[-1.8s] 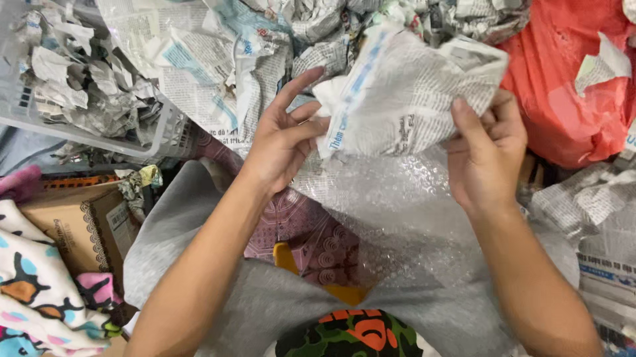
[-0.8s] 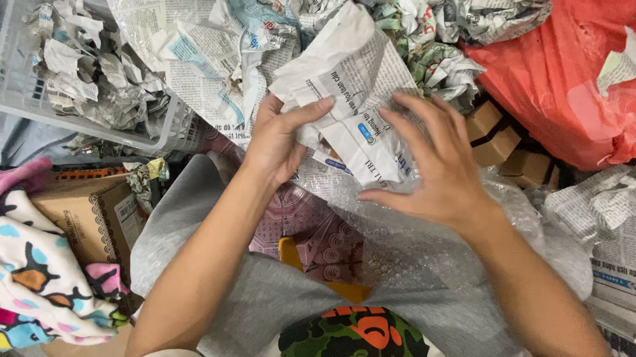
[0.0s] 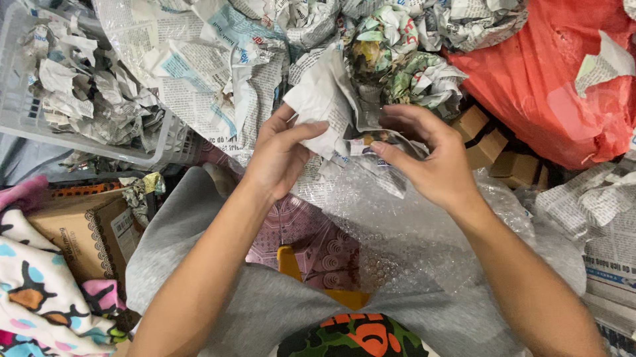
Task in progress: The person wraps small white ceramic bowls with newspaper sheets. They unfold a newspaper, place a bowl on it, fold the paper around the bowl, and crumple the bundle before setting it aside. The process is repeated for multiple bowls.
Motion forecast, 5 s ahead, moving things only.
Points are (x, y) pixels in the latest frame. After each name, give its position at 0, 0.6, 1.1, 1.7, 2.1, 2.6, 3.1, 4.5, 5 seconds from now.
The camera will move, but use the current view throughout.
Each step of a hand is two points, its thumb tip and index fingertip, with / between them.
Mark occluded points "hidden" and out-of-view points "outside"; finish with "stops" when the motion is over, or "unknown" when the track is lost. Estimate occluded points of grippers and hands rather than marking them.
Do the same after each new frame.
newspaper sheet with light blue text box: (378, 154) (384, 152) (402, 134) (372, 142) (369, 118) (352, 124) (380, 136) (383, 183) (375, 178)
newspaper sheet with large blue headline: (323, 99) (326, 107) (334, 100) (354, 98) (321, 131) (321, 131) hidden (356, 113) (343, 105)
left hand: (318, 126)/(317, 96) (308, 108)/(313, 100) (295, 104)/(294, 92) (339, 142)/(305, 96) (348, 152)/(272, 77) (317, 128)/(278, 87) (310, 163)/(305, 116) (306, 157)/(301, 126) (332, 160)/(328, 129)
right hand: (378, 152)/(386, 111) (393, 150)/(387, 114) (394, 148)/(422, 89) (375, 146)/(380, 136) (373, 151)/(380, 136) (402, 120)/(410, 110) (457, 124)/(456, 114) (430, 185)/(432, 186) (419, 172)/(425, 182)

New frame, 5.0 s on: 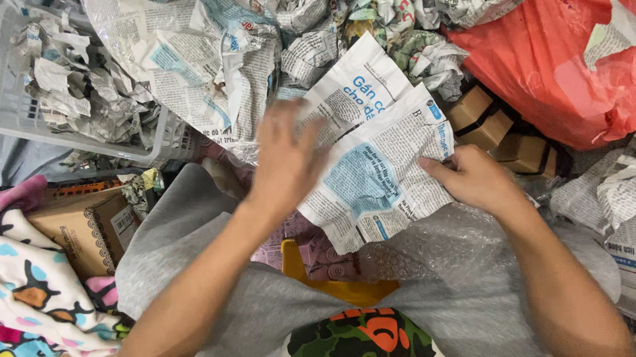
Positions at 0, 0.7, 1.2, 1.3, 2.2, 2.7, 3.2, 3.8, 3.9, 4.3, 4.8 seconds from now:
newspaper sheet with light blue text box: (378, 174) (379, 165) (372, 174) (366, 183) (361, 189) (371, 204) (388, 199) (401, 204) (401, 205) (386, 200) (360, 212)
newspaper sheet with large blue headline: (348, 94) (348, 94) (348, 94) (330, 108) (330, 114) (355, 118) (394, 121) (414, 122) (413, 120) (391, 120) (366, 115)
newspaper scrap with red letter N: hidden hidden hidden hidden hidden hidden hidden (332, 114) (327, 113) (221, 64) (311, 116)
left hand: (331, 156)/(325, 124) (322, 174)/(346, 142) (358, 187)/(366, 143) (377, 199)/(375, 152) (384, 227)/(386, 164) (389, 243)/(394, 171) (379, 214)/(379, 151) (341, 138)/(325, 124) (334, 132)/(324, 120) (230, 74)/(218, 52) (328, 135)/(302, 109)
right hand: (423, 165)/(430, 176) (425, 164)/(452, 173) (418, 168)/(453, 175) (419, 168)/(453, 173) (406, 151)/(425, 132) (431, 170)/(445, 174) (454, 187)/(480, 195) (462, 180)/(487, 186) (463, 179)/(484, 183) (450, 177)/(464, 175) (435, 162)/(459, 130)

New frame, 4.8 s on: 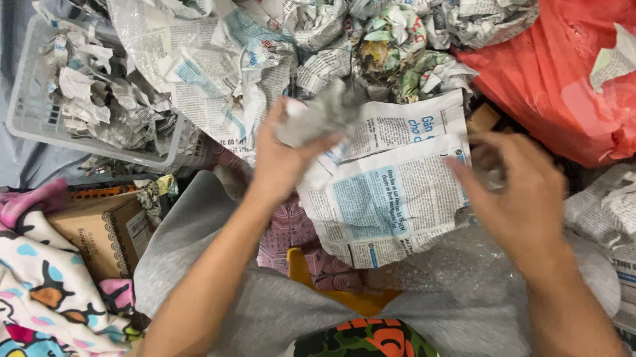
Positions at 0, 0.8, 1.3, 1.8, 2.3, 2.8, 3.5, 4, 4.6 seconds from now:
newspaper scrap with red letter N: (320, 124) (366, 164) (377, 148) (372, 160) (375, 155) stops
newspaper strip with pale blue header: (295, 114) (295, 114) (295, 114) (295, 114) (309, 114) (298, 112) (259, 53) (313, 104) (302, 92)
crumpled newspaper with red and blue print: (266, 84) (266, 84) (266, 84) (266, 84) (266, 84) (266, 84) (248, 77) (239, 74) (235, 68)
left hand: (337, 143)/(312, 117) (319, 113)/(320, 104) (338, 150)/(330, 107) (312, 137)/(312, 118) (300, 127)/(310, 95) (287, 100)/(282, 91) (253, 73)/(243, 56) (272, 120)/(254, 71) (268, 116)/(234, 60)
right hand: (441, 169)/(464, 139) (437, 166)/(431, 157) (440, 149)/(439, 129) (411, 175)/(380, 146) (388, 192)/(377, 168) (389, 193)/(383, 166) stops

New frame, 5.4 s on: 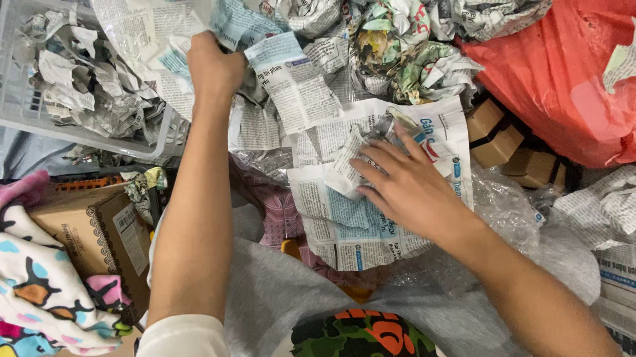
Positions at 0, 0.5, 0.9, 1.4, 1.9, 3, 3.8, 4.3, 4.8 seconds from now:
newspaper sheet with light blue text box: (363, 213) (363, 213) (363, 213) (363, 213) (363, 213) (363, 213) (395, 233) (391, 224) (420, 193)
newspaper sheet with large blue headline: (383, 117) (383, 117) (383, 117) (383, 117) (416, 135) (379, 174) (380, 199) (384, 193) (374, 208)
newspaper scrap with red letter N: (373, 154) (370, 157) (381, 159) (411, 141) (415, 148) hidden hidden hidden hidden
small white ceramic bowl: hidden (206, 35) (241, 35) (378, 176) (383, 184) hidden hidden hidden hidden
left hand: (238, 51)/(224, 46) (188, 49)/(175, 37) (228, 55)/(214, 26) (362, 165)/(366, 148) (372, 174)/(375, 156) (372, 215)/(375, 196) (365, 171)/(370, 160) (387, 177)/(378, 157) (390, 169)/(403, 141)
right hand: (362, 192)/(356, 162) (366, 197)/(360, 168) (371, 208)/(359, 163) (427, 175)/(425, 145) (424, 169)/(463, 113) (401, 204)/(389, 182) (384, 191)/(390, 148) (396, 180)/(394, 161) (407, 154)/(406, 129)

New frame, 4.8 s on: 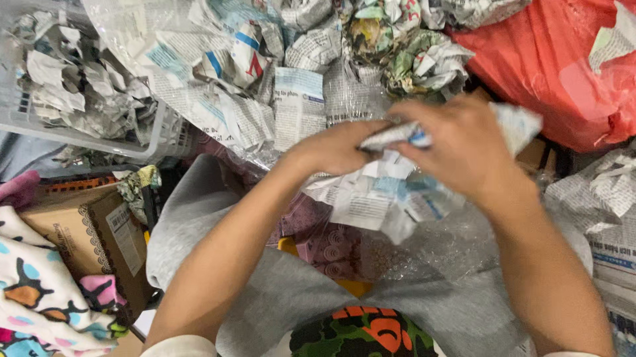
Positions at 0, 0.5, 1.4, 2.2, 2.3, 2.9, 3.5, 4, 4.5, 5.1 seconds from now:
newspaper sheet with light blue text box: (407, 178) (437, 145) (414, 194) (372, 198) (370, 193) (362, 150) (378, 145) (349, 152) (372, 143) (389, 124)
newspaper sheet with large blue headline: (363, 193) (373, 141) hidden hidden hidden hidden hidden hidden hidden hidden
left hand: (381, 160)/(393, 133) (373, 153)/(382, 115) (372, 170)/(385, 138) (380, 170)/(378, 148) (379, 161)/(378, 144) (342, 111)/(346, 97) (355, 141)/(364, 121) (342, 141)/(351, 124) (383, 164)/(378, 127) (378, 165)/(360, 109)
right hand: (395, 143)/(394, 119) (534, 86)/(500, 74) (389, 175)/(382, 146) (375, 180)/(353, 145) (373, 176)/(362, 134) (390, 151)/(400, 112) (404, 147)/(405, 119) (360, 199)/(356, 158) (388, 147)/(417, 113) (404, 126)/(391, 109)

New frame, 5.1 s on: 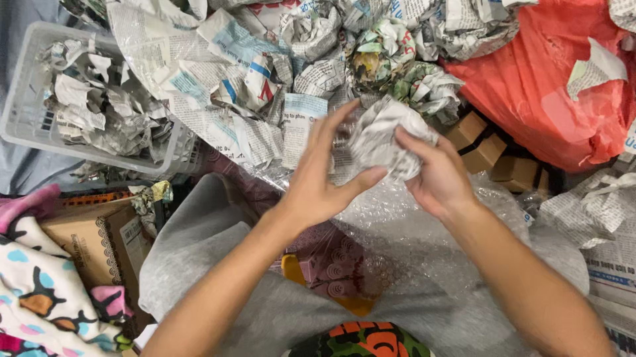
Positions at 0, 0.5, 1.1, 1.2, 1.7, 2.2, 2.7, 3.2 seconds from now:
newspaper sheet with light blue text box: (388, 139) (349, 161) (369, 148) (368, 147) (364, 155) (364, 148) (364, 153) (350, 146)
left hand: (378, 176)/(361, 125) (313, 113)/(319, 141) (334, 137)/(353, 142) (336, 138)/(357, 143) (334, 123)/(352, 148) (326, 133)/(358, 136) (344, 113)/(352, 147) (318, 122)/(337, 119)
right hand: (402, 141)/(389, 125) (375, 160)/(376, 127) (375, 131)/(387, 145) (377, 129)/(387, 143) (374, 136)/(382, 143) (385, 125)/(379, 143) (380, 131)/(382, 144) (373, 144)/(364, 152)

